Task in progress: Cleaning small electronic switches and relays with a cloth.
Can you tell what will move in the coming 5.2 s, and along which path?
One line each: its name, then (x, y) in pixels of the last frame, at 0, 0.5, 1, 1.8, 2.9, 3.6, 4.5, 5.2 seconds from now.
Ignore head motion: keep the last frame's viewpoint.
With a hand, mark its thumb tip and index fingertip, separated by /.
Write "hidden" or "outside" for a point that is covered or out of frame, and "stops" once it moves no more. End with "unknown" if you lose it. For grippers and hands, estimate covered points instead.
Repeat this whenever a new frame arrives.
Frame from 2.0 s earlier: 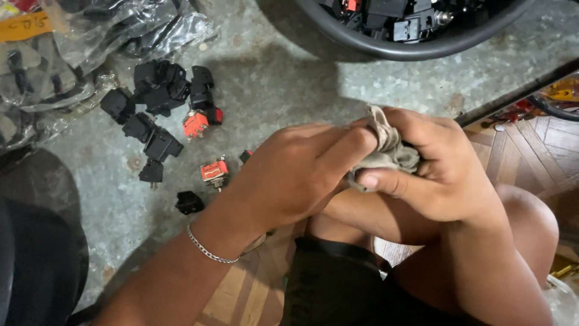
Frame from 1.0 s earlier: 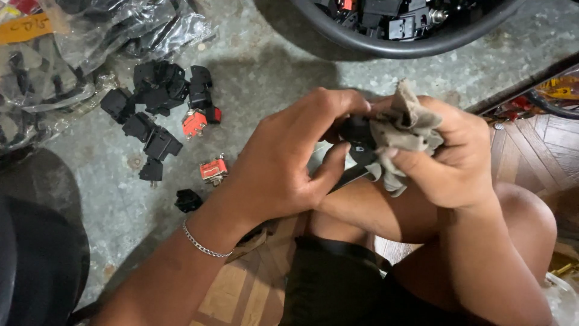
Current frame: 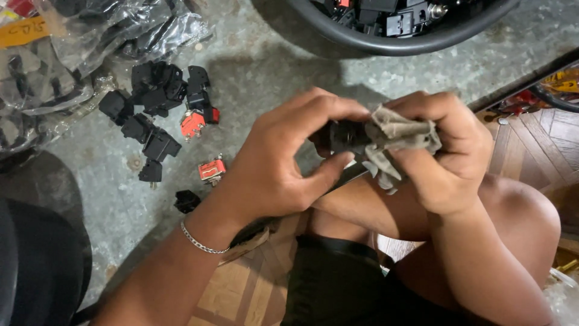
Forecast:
grey-beige cleaning cloth: (400, 141) (397, 147) (398, 149) (400, 134) (370, 173) (448, 157) (411, 168) (405, 146)
black switch with white symbol: (346, 138) (343, 154) (341, 153) (336, 133) (344, 120) hidden hidden hidden
left hand: (347, 162)/(365, 115) (352, 166)/(363, 128) (366, 172)/(362, 139) (335, 142)/(345, 117) (354, 150)/(337, 117) (219, 69)/(217, 70) (226, 103)/(197, 85) (250, 109)/(250, 92)
right hand: (399, 142)/(406, 120) (387, 152)/(392, 131) (390, 152)/(396, 131) (413, 128)/(429, 91) (355, 177)/(354, 156) (492, 131)/(482, 93) (431, 134)/(422, 126) (403, 158)/(427, 102)

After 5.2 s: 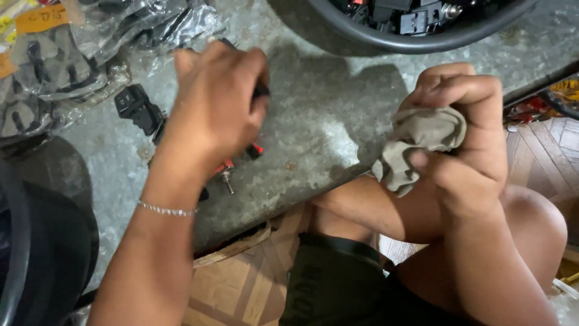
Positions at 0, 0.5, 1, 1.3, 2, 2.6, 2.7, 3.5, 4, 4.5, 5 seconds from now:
grey-beige cleaning cloth: (418, 143) (434, 131) (383, 164) (391, 164) (399, 169) (394, 159) (395, 161) (403, 170) (460, 157) (428, 164) (434, 143)
small black switch: (260, 91) (354, 141) hidden hidden hidden (379, 132) (375, 134) (371, 139) hidden hidden hidden
small black switch: hidden (219, 52) (219, 52) (219, 52) (219, 52) (219, 52) (219, 52) (219, 52) (219, 52) (238, 68) (336, 120)
left hand: (263, 101)/(264, 84) (342, 162)/(362, 125) (363, 163)/(382, 134) (364, 167)/(392, 130) (370, 179)/(356, 143) (352, 162)/(367, 117) (351, 166)/(367, 118) (356, 159)/(353, 139) (231, 71)/(215, 40) (235, 79)/(225, 59) (347, 132)/(342, 107)
right hand: (415, 155)/(443, 100) (439, 120)/(463, 95) (365, 162)/(374, 104) (393, 147)/(385, 111) (390, 163)/(374, 153) (393, 146)/(390, 112) (394, 147)/(392, 117) (391, 162)/(389, 149) (490, 111)/(511, 14) (453, 132)/(450, 98) (484, 106)/(489, 86)

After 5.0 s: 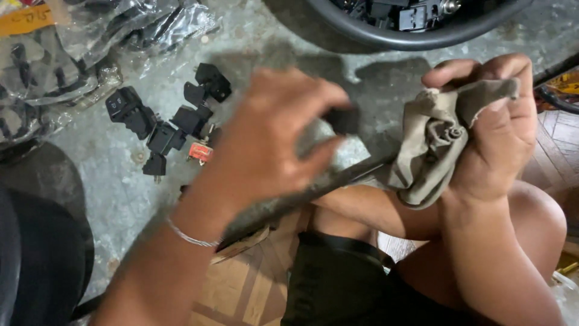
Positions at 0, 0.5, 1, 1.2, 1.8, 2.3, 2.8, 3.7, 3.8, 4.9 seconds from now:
grey-beige cleaning cloth: (439, 140) (424, 145) (382, 150) (394, 148) (400, 157) (407, 157) (431, 136) (414, 168) (421, 165) (464, 136)
small black switch: (344, 120) (378, 148) hidden hidden hidden (374, 138) (359, 128) (370, 134) (379, 137) hidden
large black rocker switch: (123, 103) (123, 103) (123, 103) (123, 103) (123, 103) (123, 103) (123, 103) (123, 103) (123, 103) (142, 90)
left hand: (351, 131)/(345, 105) (376, 164)/(382, 133) (376, 153)/(377, 121) (386, 167)/(371, 132) (372, 143)/(371, 138) (367, 145)/(377, 126) (369, 148)/(353, 121) (374, 158)/(356, 131) (373, 163)/(357, 133) (135, 113)/(139, 77)
right hand: (492, 102)/(496, 82) (405, 145)/(435, 129) (388, 147)/(384, 96) (377, 150)/(379, 125) (379, 156)/(378, 134) (396, 152)/(390, 113) (407, 145)/(424, 105) (407, 170)/(403, 146) (419, 164)/(413, 146) (499, 98)/(481, 72)

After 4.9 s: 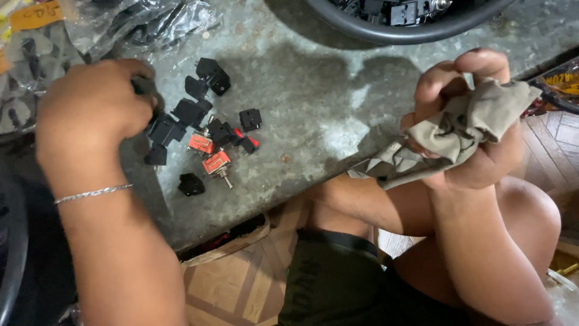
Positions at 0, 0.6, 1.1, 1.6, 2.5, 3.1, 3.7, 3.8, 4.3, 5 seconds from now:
grey-beige cleaning cloth: (457, 131) (456, 129) (444, 150) (501, 128) (365, 154) (364, 152) (378, 149) (377, 154) (380, 151) (405, 177)
large black rocker switch: (145, 89) (302, 104) (338, 120) (324, 119) hidden hidden (330, 129) (333, 131) (348, 128) (373, 139)
left hand: (138, 111)/(142, 77) (323, 122)/(334, 92) (345, 146)/(364, 96) (337, 143)/(356, 88) (348, 150)/(364, 124) (343, 146)/(342, 129) (353, 143)/(347, 118) (352, 145)/(342, 130) (348, 160)/(349, 129) (363, 170)/(344, 152)
right hand: (492, 93)/(473, 66) (505, 108)/(477, 94) (437, 151)/(431, 143) (535, 164)/(526, 149) (357, 147)/(364, 105) (362, 158)/(374, 127) (375, 153)/(369, 104) (371, 152)/(369, 110) (378, 132)/(362, 102) (397, 179)/(394, 177)

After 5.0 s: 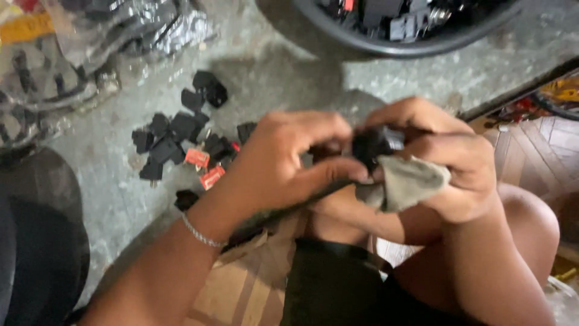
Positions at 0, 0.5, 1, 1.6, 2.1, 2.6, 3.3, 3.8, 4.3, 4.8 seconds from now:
grey-beige cleaning cloth: (407, 181) (452, 162) (445, 149) (421, 150) (431, 130) (399, 173) (391, 175) (394, 171) (403, 167) (378, 177)
small black switch: (204, 81) (204, 81) hidden hidden (347, 127) hidden hidden (356, 165) (368, 157) (359, 159)
left hand: (365, 175)/(346, 157) (336, 134)/(325, 131) (219, 85)/(207, 50) (222, 88)/(229, 78) (357, 169)/(363, 109) (398, 189)/(381, 135) (357, 178)/(366, 151) (344, 175)/(362, 153) (353, 171)/(368, 147) (349, 178)/(349, 161)
right hand: (400, 183)/(396, 181) (521, 120)/(501, 68) (537, 124)/(504, 107) (485, 138)/(456, 130) (422, 164)/(468, 99) (373, 187)/(378, 151) (360, 186)/(382, 178) (364, 178)/(372, 159) (369, 190)/(380, 169) (354, 171)/(371, 161)

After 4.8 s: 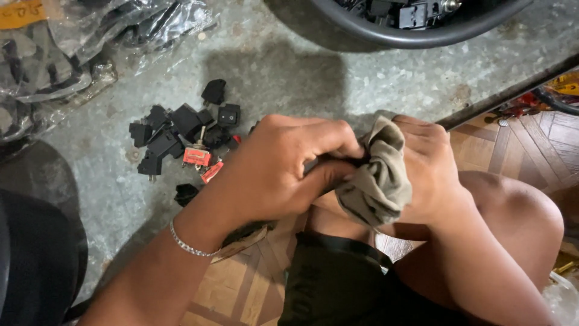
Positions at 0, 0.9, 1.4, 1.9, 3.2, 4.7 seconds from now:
grey-beige cleaning cloth: (378, 174) (432, 172) (487, 149) (464, 144) (409, 135) (363, 158)
small black switch: (360, 156) (383, 167) (352, 212) hidden hidden hidden
small square black switch: (229, 115) (229, 115) (229, 115) (229, 115) (289, 115) hidden
small black wedge-shaped switch: (214, 91) (214, 91) (214, 91) hidden (306, 78) hidden
left hand: (349, 176)/(350, 158) (360, 173)/(371, 159) (325, 199)/(338, 196) (206, 120)/(223, 81) (266, 121)/(285, 95) (356, 170)/(366, 100)
right hand: (354, 168)/(371, 158) (377, 178)/(383, 153) (465, 148)/(434, 117) (439, 156)/(414, 109) (423, 136)/(427, 131) (364, 167)/(364, 137)

